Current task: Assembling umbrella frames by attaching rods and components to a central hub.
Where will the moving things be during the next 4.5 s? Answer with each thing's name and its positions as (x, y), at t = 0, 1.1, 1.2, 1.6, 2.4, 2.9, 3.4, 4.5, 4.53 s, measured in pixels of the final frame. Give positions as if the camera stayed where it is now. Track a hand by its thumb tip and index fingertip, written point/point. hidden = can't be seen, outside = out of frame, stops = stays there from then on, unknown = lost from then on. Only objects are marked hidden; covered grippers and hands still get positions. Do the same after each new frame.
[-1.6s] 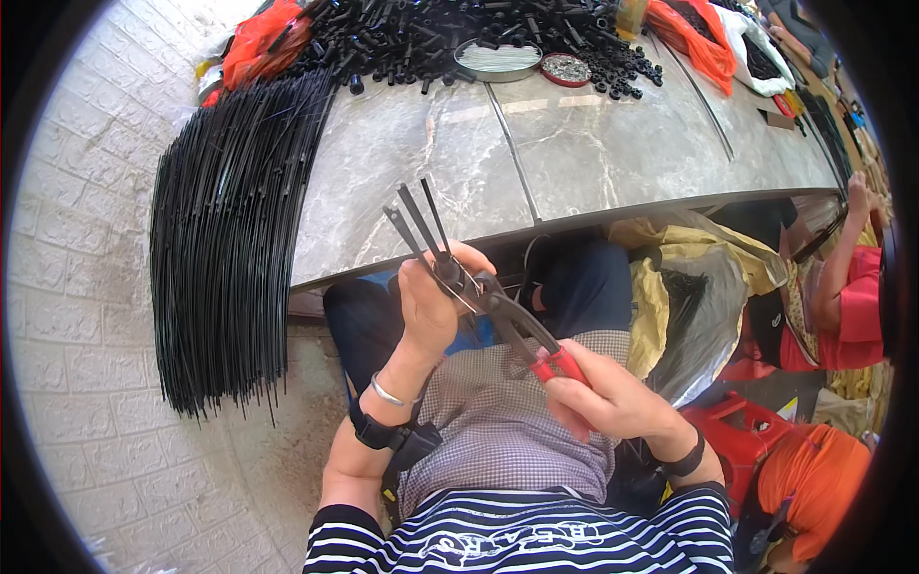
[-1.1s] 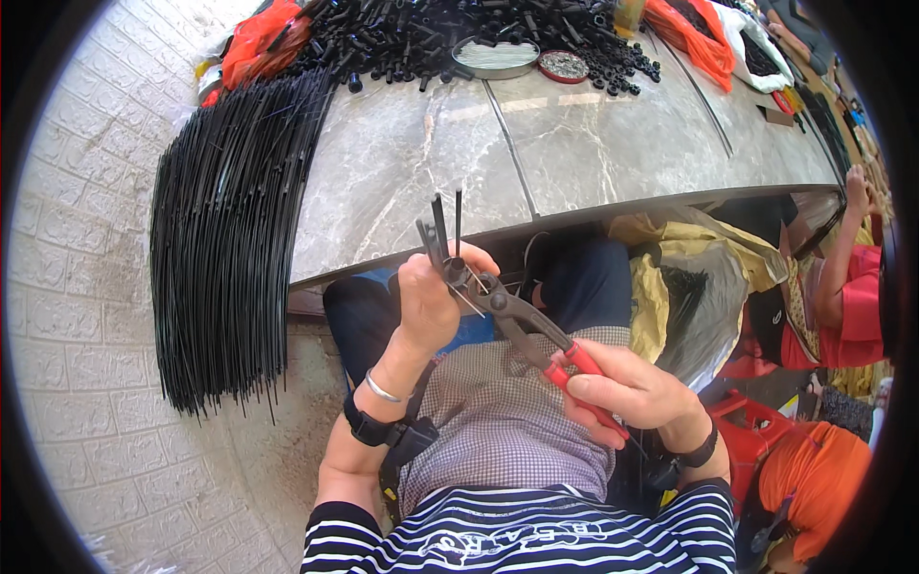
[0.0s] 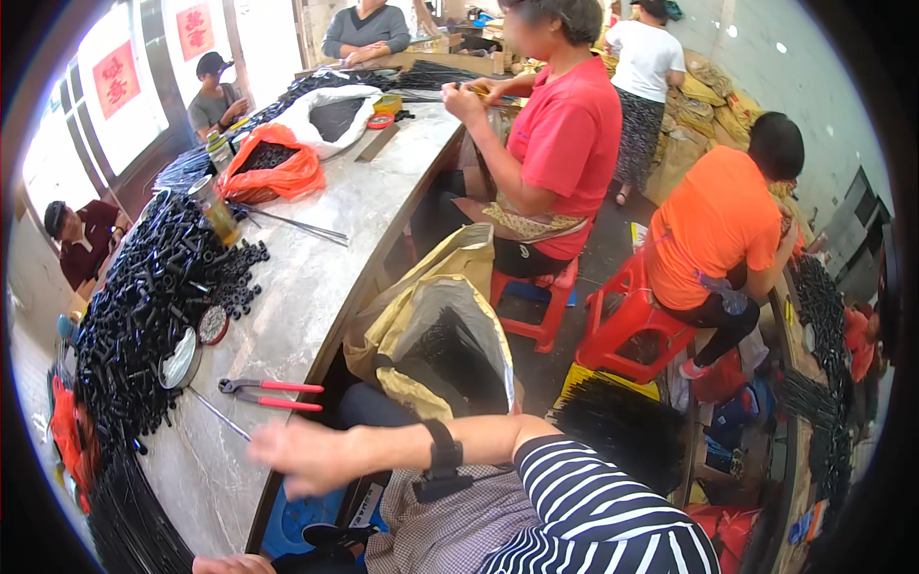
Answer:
wired bundle of black umbrella ribs: hidden (258, 482) (266, 482) (253, 496) (247, 513) (254, 520) (249, 521) stops
black plastic runner hub: hidden hidden hidden (135, 447) (135, 447) (148, 445) (125, 440) (190, 516) (188, 517)
left hand: outside/(231, 566) (264, 488)/(238, 481) (266, 490)/(242, 485) (275, 502)/(251, 498) (255, 517)/(242, 515) (269, 530)/(253, 528) (262, 528)/(246, 527) (250, 517)/(210, 504) (250, 517)/(207, 504)
right hand: (300, 493)/(260, 461) (338, 518)/(305, 499) (302, 483)/(268, 457) (245, 490)/(216, 487) (161, 425)/(149, 412) (144, 444)/(144, 429) (129, 443)/(120, 425) (185, 508)/(191, 483) (184, 509)/(188, 484)

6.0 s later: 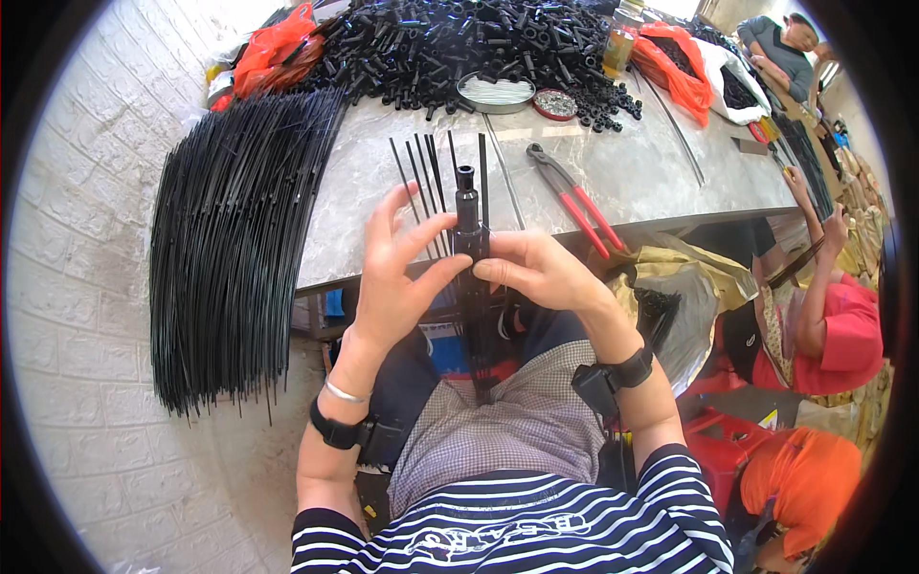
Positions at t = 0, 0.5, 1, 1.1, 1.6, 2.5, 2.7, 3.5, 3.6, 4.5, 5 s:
wired bundle of black umbrella ribs: (468, 280) (472, 275) (469, 274) (469, 275) (466, 271) (466, 273) (468, 273) (459, 268) (459, 267) (462, 268) (447, 268)
black plastic runner hub: (468, 215) (464, 217) (451, 221) (449, 222) (439, 216) (435, 221) (437, 221) (423, 223) (425, 222) (431, 214) (409, 219)
left hand: (456, 260)/(450, 217) (460, 258)/(449, 218) (452, 266)/(447, 221) (450, 269)/(448, 221) (444, 260)/(447, 219) (436, 257)/(445, 223) (440, 256)/(446, 221) (411, 263)/(425, 232) (412, 261)/(425, 230) (430, 254)/(435, 222) (411, 255)/(418, 226)
right hand: (479, 270)/(468, 267) (476, 278)/(464, 260) (468, 280)/(478, 260) (467, 279)/(481, 262) (463, 271)/(478, 261) (466, 273)/(464, 257) (467, 272)/(464, 254) (451, 278)/(457, 262) (451, 277)/(458, 261) (458, 269)/(459, 252) (436, 273)/(442, 258)

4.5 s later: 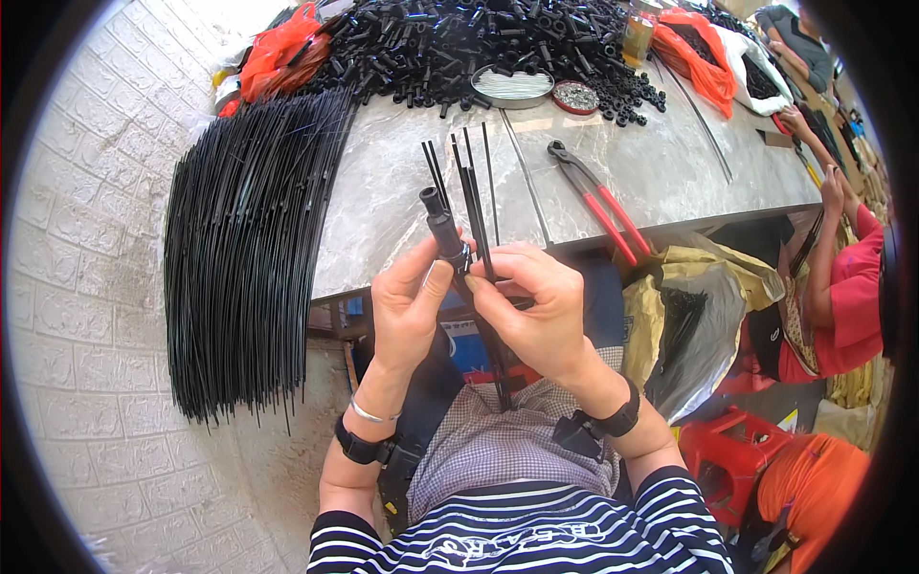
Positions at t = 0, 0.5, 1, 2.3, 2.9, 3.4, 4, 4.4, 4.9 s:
wired bundle of black umbrella ribs: (481, 280) (465, 280) (469, 280) (495, 309) (544, 313) (537, 318) (477, 332) (469, 312) (453, 302)
black plastic runner hub: (444, 230) (422, 233) (428, 234) (456, 277) (505, 254) (491, 251) (472, 260) (461, 234) (441, 232)
left hand: (447, 265)/(452, 230) (427, 266)/(434, 234) (436, 269)/(436, 234) (470, 322)/(473, 275) (498, 298)/(467, 226) (495, 296)/(493, 249) (482, 316)/(492, 259) (457, 278)/(481, 238) (432, 259)/(473, 233)
right hand: (477, 282)/(477, 264) (453, 287)/(460, 271) (457, 281)/(462, 268) (492, 328)/(448, 285) (517, 325)/(518, 312) (518, 332)/(543, 305) (505, 318)/(508, 302) (481, 306)/(467, 312) (471, 299)/(467, 290)

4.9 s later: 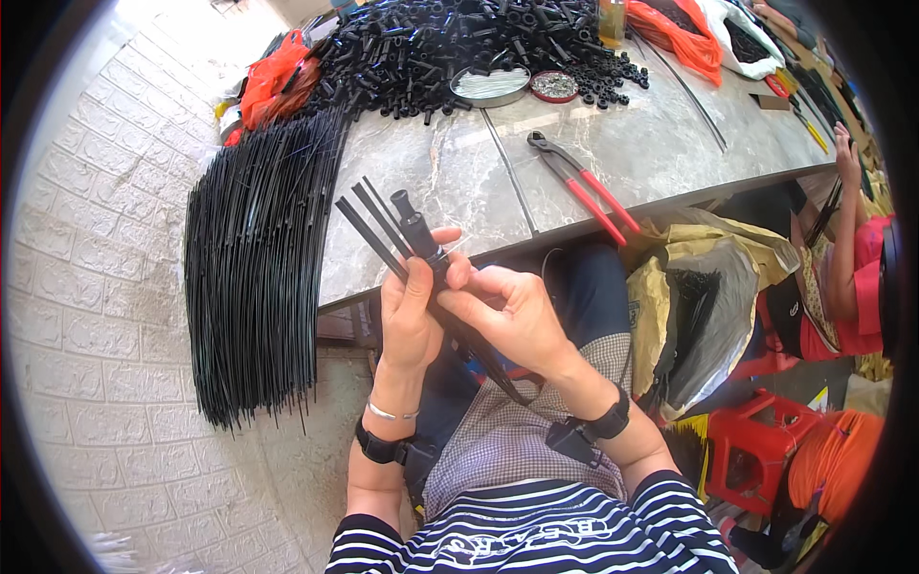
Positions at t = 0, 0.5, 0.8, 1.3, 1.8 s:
wired bundle of black umbrella ribs: (435, 298) (430, 305) (426, 302) (423, 307) (337, 314)
black plastic runner hub: (418, 234) (416, 251) (410, 256) (399, 261) (235, 238)
left hand: (407, 259)/(449, 232) (397, 276)/(461, 242) (381, 271)/(453, 247) (360, 269)/(455, 243) (224, 238)/(254, 226)
right hand: (454, 295)/(452, 287) (459, 298)/(470, 263) (453, 294)/(450, 264) (437, 309)/(439, 280) (536, 302)/(532, 299)

